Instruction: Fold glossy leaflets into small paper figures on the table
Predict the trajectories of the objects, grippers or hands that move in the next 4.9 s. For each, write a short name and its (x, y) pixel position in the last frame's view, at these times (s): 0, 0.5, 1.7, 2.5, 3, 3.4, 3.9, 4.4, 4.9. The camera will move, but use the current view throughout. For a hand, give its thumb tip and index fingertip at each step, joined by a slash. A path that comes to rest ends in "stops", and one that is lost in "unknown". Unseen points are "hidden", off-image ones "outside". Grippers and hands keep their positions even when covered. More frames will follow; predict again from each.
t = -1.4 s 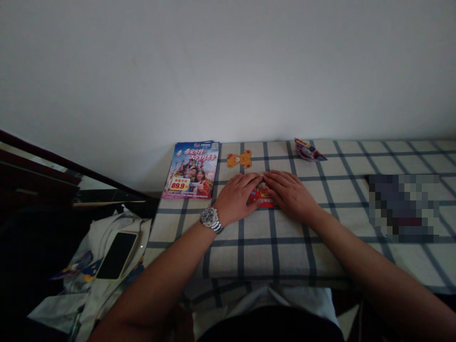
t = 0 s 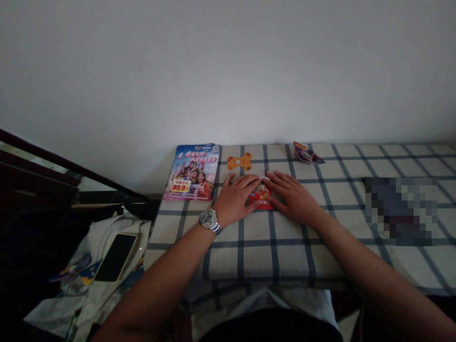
red and white folded leaflet: (261, 196) (261, 196) (260, 183) (262, 178) (264, 180) (262, 183) stops
left hand: (261, 201)/(264, 180) (260, 203)/(264, 180) (256, 193)/(257, 177) (260, 198)/(262, 185) (258, 199)/(264, 188) (260, 200)/(265, 191) (259, 198)/(265, 185) (256, 195)/(262, 184) (261, 200)/(265, 189)

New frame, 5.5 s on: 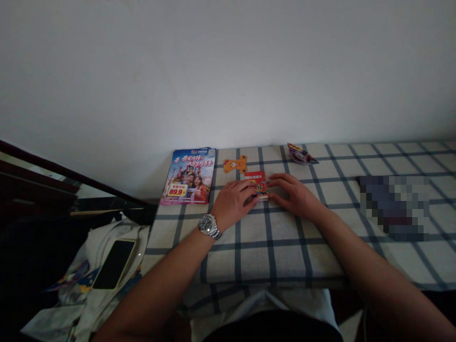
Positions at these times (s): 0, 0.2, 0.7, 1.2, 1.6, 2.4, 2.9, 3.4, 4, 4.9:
left hand: (259, 199)/(258, 193) (255, 194)/(257, 191) (248, 192)/(261, 178) (246, 187)/(249, 180) (238, 187)/(250, 178) (250, 194)/(256, 185) (255, 199)/(256, 185) (254, 197)/(257, 186) (262, 207)/(266, 194) (261, 210)/(269, 199)
right hand: (271, 196)/(267, 187) (272, 194)/(271, 191) (270, 199)/(263, 196) (271, 198)/(266, 194) (272, 196)/(268, 193) (273, 202)/(266, 191) (273, 200)/(266, 192) (274, 199)/(266, 191) (274, 193)/(272, 192) (269, 187)/(270, 185)

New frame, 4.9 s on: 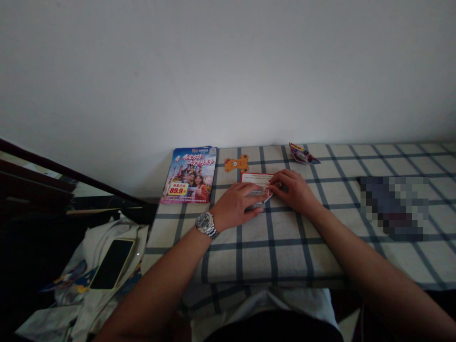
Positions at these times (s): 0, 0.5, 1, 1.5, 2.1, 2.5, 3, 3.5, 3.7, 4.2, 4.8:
left hand: (262, 210)/(270, 199) (262, 209)/(269, 198) (260, 207)/(266, 196) (259, 206)/(267, 196) (258, 205)/(265, 196) (258, 210)/(266, 202) (258, 210)/(265, 202) (259, 210)/(266, 201) (258, 209)/(266, 201) (255, 208)/(262, 198) (250, 191)/(251, 179)
right hand: (270, 187)/(271, 185) (274, 194)/(270, 192) (273, 196)/(266, 189) (272, 197)/(265, 188) (272, 203)/(262, 192) (273, 204)/(263, 193) (273, 204)/(262, 193) (273, 203)/(262, 193) (272, 204)/(261, 191) (271, 200)/(260, 189) (271, 200)/(260, 189)

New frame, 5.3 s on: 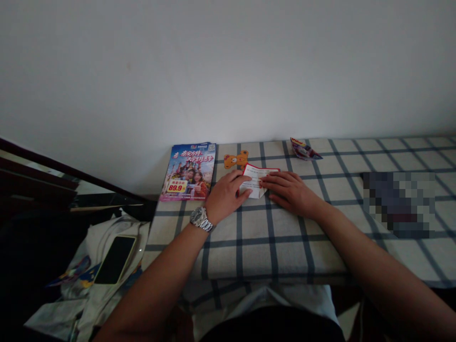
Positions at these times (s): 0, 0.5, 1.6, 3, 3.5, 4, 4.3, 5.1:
left hand: (249, 191)/(252, 180) (249, 191)/(253, 182) (250, 188)/(255, 181) (256, 192)/(260, 178) (251, 198)/(261, 197) stops

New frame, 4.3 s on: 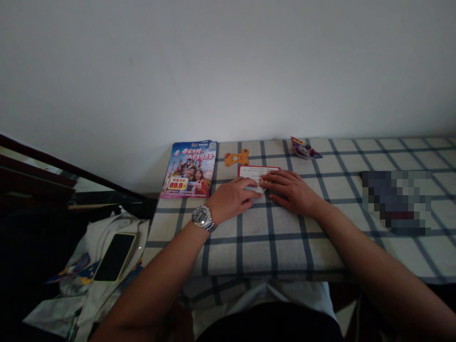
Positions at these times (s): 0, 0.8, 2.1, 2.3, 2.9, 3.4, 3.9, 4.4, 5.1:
left hand: (252, 199)/(261, 197) (250, 199)/(261, 198) (255, 195)/(261, 188) (257, 195)/(261, 188) (261, 194)/(264, 180) stops

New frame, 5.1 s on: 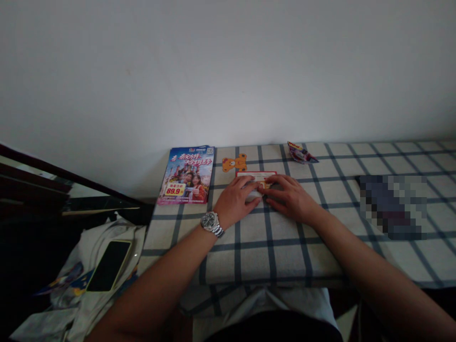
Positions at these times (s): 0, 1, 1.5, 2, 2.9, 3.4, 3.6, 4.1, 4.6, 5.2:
right hand: (269, 200)/(259, 190) (269, 200)/(262, 198) (268, 201)/(268, 204) (270, 199)/(268, 200) (273, 194)/(271, 196) (273, 194)/(269, 194) (275, 192)/(271, 192) (274, 193)/(270, 191) (274, 193)/(271, 193) (276, 190)/(274, 193)

